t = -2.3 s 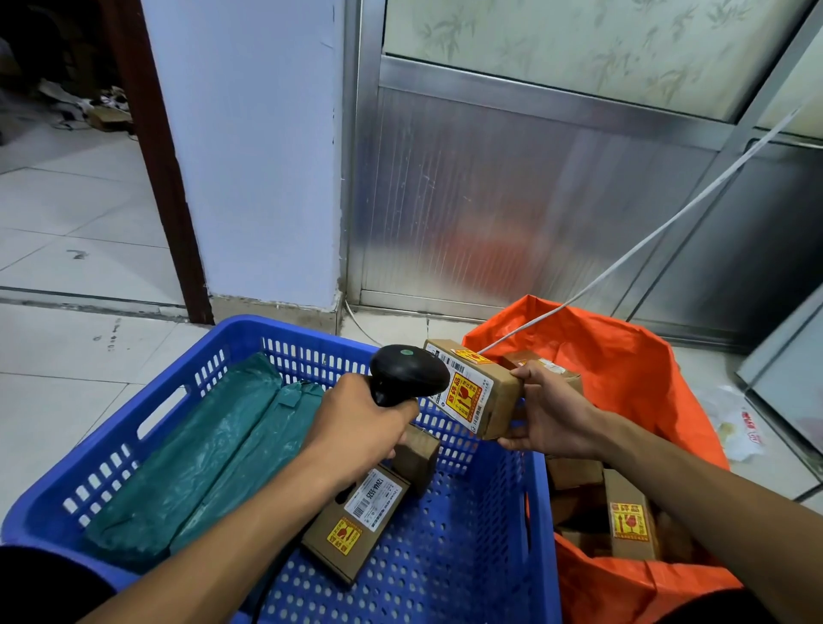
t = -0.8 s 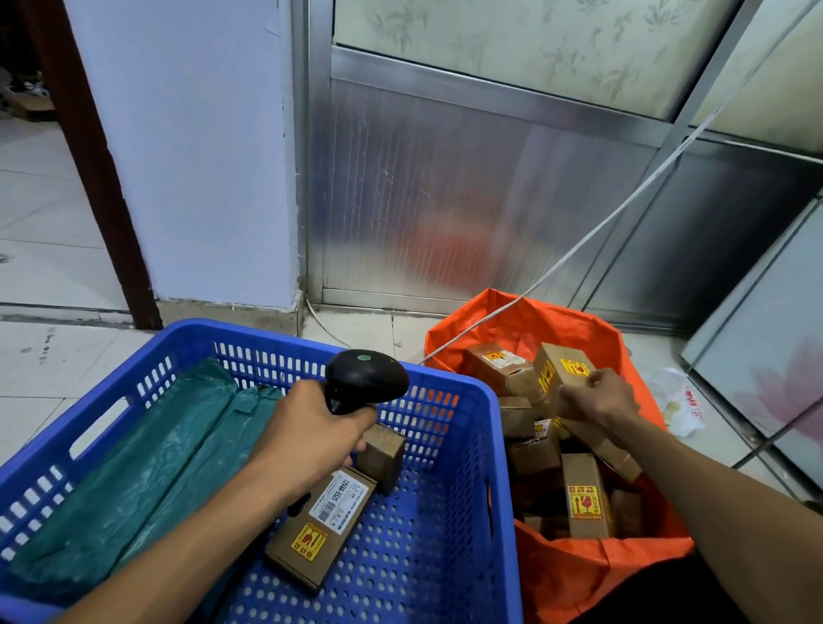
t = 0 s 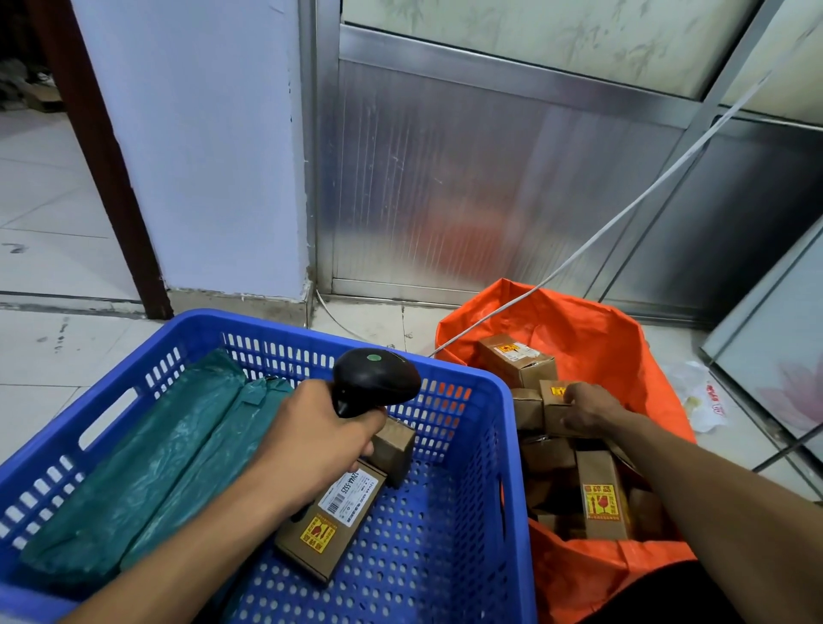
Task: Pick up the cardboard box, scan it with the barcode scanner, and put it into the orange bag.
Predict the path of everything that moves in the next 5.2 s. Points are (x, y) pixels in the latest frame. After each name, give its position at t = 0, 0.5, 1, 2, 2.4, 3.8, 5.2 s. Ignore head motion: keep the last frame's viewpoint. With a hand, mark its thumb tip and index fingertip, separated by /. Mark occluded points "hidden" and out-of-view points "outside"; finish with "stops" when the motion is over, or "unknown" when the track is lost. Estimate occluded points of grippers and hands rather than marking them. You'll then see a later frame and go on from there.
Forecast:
black barcode scanner: (373, 381) (360, 372) (349, 365) (290, 375) (302, 375) (349, 366) (351, 372)
flat cardboard box with label and handwriting: (331, 518) (331, 518) (331, 518) (324, 507) (324, 497) (341, 509) (401, 424)
left hand: (376, 411)/(370, 427) (362, 403)/(360, 423) (350, 398)/(350, 420) (293, 405)/(286, 423) (303, 404)/(295, 422) (352, 401)/(342, 420) (348, 406)/(342, 419)
right hand: (564, 417)/(566, 405) (515, 377)/(514, 362) (399, 473)/(397, 471) (312, 544)/(324, 555) (304, 531)/(316, 539) (357, 510)/(377, 506) (430, 393)/(432, 395)

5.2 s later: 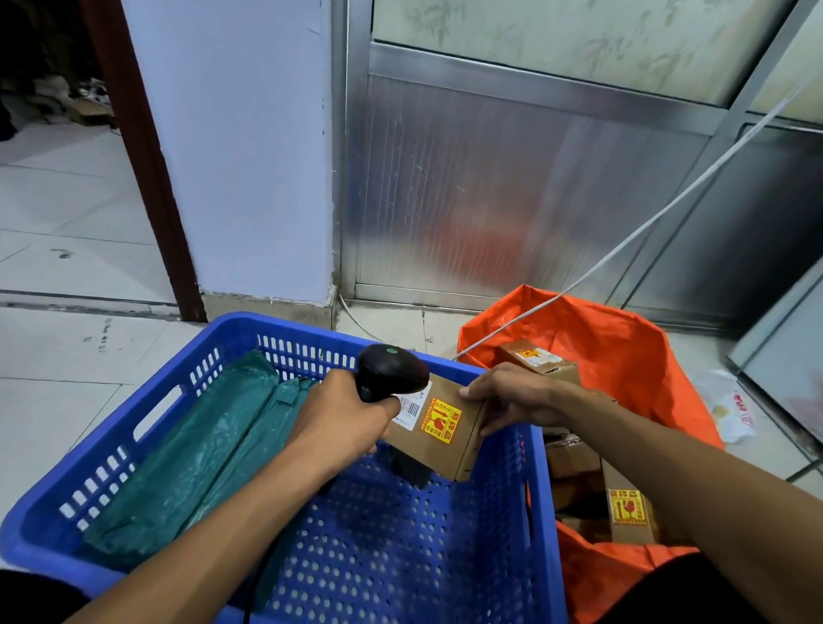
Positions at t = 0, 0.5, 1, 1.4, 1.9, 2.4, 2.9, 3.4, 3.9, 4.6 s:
black barcode scanner: (390, 373) (391, 389) (388, 390) (387, 387) (385, 385) (386, 385) (386, 386) (387, 390) (392, 394) (394, 396)
flat cardboard box with label and handwriting: (435, 423) (447, 407) (437, 398) (438, 396) (439, 399) (463, 385) (515, 353) (587, 364) (627, 391) (612, 387)
left hand: (387, 404)/(382, 416) (388, 416)/(385, 433) (385, 416)/(382, 433) (386, 414)/(380, 431) (384, 414)/(376, 431) (384, 413)/(378, 430) (385, 415)/(377, 430) (385, 419)/(380, 434) (387, 424)/(384, 445) (392, 425)/(387, 444)
right hand: (460, 394)/(460, 397) (481, 389)/(479, 396) (476, 386)/(472, 391) (476, 385)/(474, 388) (476, 386)/(473, 389) (498, 374)/(496, 374) (562, 354)/(556, 357) (619, 369)/(619, 375) (654, 385)/(646, 387) (631, 387)/(621, 386)

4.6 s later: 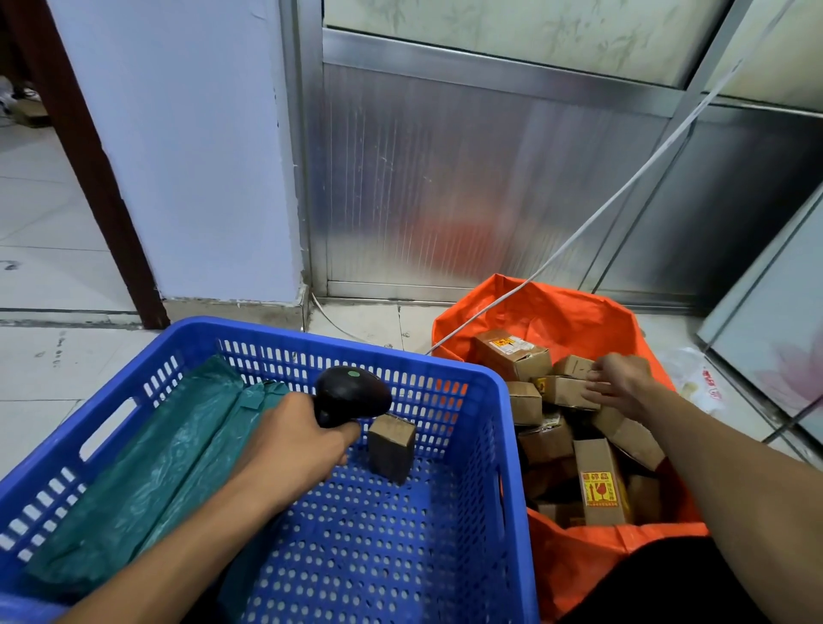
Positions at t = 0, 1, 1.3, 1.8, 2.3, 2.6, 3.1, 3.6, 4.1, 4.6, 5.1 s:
black barcode scanner: (350, 395) (306, 391) (298, 387) (309, 385) (311, 387) (314, 383) (313, 379) (309, 372) (318, 369) (330, 368) (333, 366)
small cardboard box with white label: (391, 446) (383, 441) (382, 431) (384, 430) (376, 455) (372, 463) (372, 480) (370, 476) (378, 441) (385, 411) (401, 383)
left hand: (349, 426)/(343, 446) (310, 419)/(302, 442) (305, 410)/(295, 436) (314, 410)/(303, 433) (317, 412)/(306, 435) (319, 409)/(309, 431) (316, 407)/(307, 427) (313, 403)/(307, 422) (326, 401)/(322, 414) (339, 398)/(330, 416) (335, 396)/(331, 414)
right hand: (598, 370)/(588, 370) (395, 468)/(406, 444) (374, 453)/(388, 417) (371, 450)/(381, 415) (386, 472)/(396, 422) (383, 477)/(391, 436) (364, 484)/(382, 457) (366, 500)/(395, 444) (405, 477)/(412, 412) (416, 446)/(420, 376) (424, 421)/(435, 346)

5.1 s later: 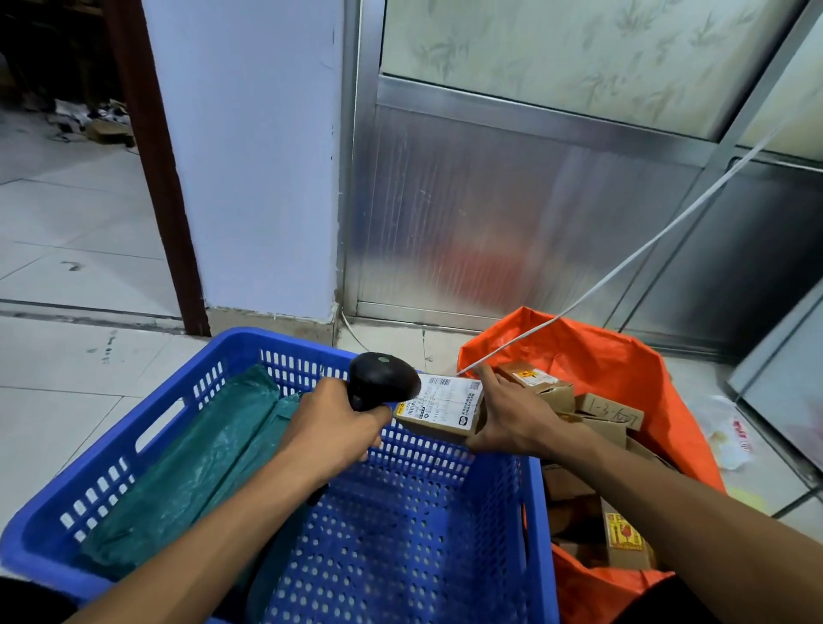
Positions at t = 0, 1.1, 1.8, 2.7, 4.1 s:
black barcode scanner: (381, 382) (359, 380) (354, 378) (356, 379) (381, 394)
small cardboard box with white label: (441, 404) (420, 385) (413, 385) (427, 386) (644, 415)
left hand: (380, 411)/(376, 427) (367, 410)/(369, 428) (370, 403)/(372, 419) (375, 406)/(372, 422) (397, 421)/(392, 439)
right hand: (457, 443)/(469, 372) (434, 429)/(446, 354) (426, 425)/(439, 351) (442, 426)/(454, 355) (638, 404)/(671, 422)

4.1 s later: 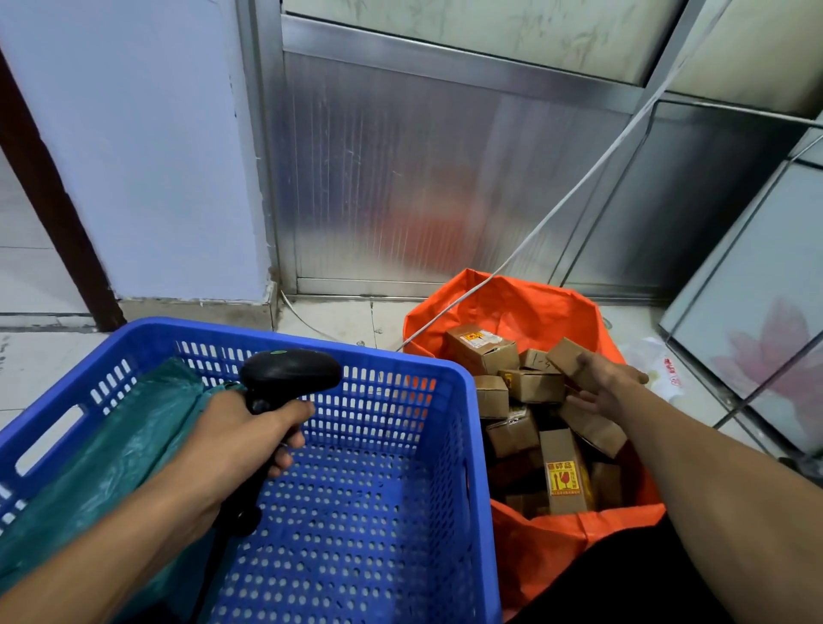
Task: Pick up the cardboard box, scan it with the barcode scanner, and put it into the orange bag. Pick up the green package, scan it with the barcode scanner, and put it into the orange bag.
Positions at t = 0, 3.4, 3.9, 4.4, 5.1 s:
black barcode scanner: (287, 378) (200, 340) (194, 340) (190, 320) (188, 311)
green plastic-wrapped package: (174, 566) hidden hidden (277, 495) (314, 472)
left hand: (309, 406)/(302, 427) (213, 366)/(226, 378) (211, 369)/(224, 379) (210, 348)/(218, 361) (209, 347)/(212, 360)

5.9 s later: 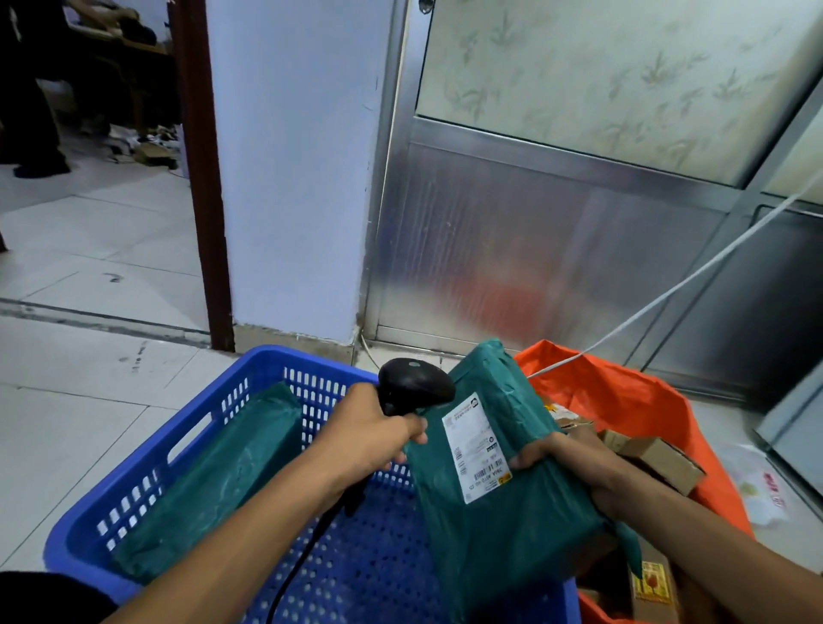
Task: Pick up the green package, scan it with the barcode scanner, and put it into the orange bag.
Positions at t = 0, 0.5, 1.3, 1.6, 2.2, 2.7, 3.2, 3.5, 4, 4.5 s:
black barcode scanner: (413, 387) (427, 438) (433, 455) (433, 452) (432, 454) (428, 455) (426, 446) (430, 445) (435, 444) (440, 443)
green plastic-wrapped package: (504, 479) (521, 465) (516, 478) (518, 485) (511, 486) (509, 487) (534, 492) (560, 479) (626, 466) (659, 440)
left hand: (416, 425)/(421, 431) (425, 469)/(418, 482) (427, 487)/(411, 489) (430, 482)/(413, 487) (423, 488)/(415, 488) (419, 491)/(414, 486) (422, 480)/(415, 483) (426, 478)/(418, 483) (429, 474)/(420, 486) (439, 475)/(431, 482)
right hand: (513, 476)/(521, 461) (547, 469)/(546, 450) (551, 477)/(537, 462) (551, 481)/(538, 461) (540, 480)/(531, 463) (539, 479)/(530, 467) (562, 476)/(544, 473) (601, 456)/(576, 458) (677, 460)/(640, 452) (714, 433)/(694, 433)

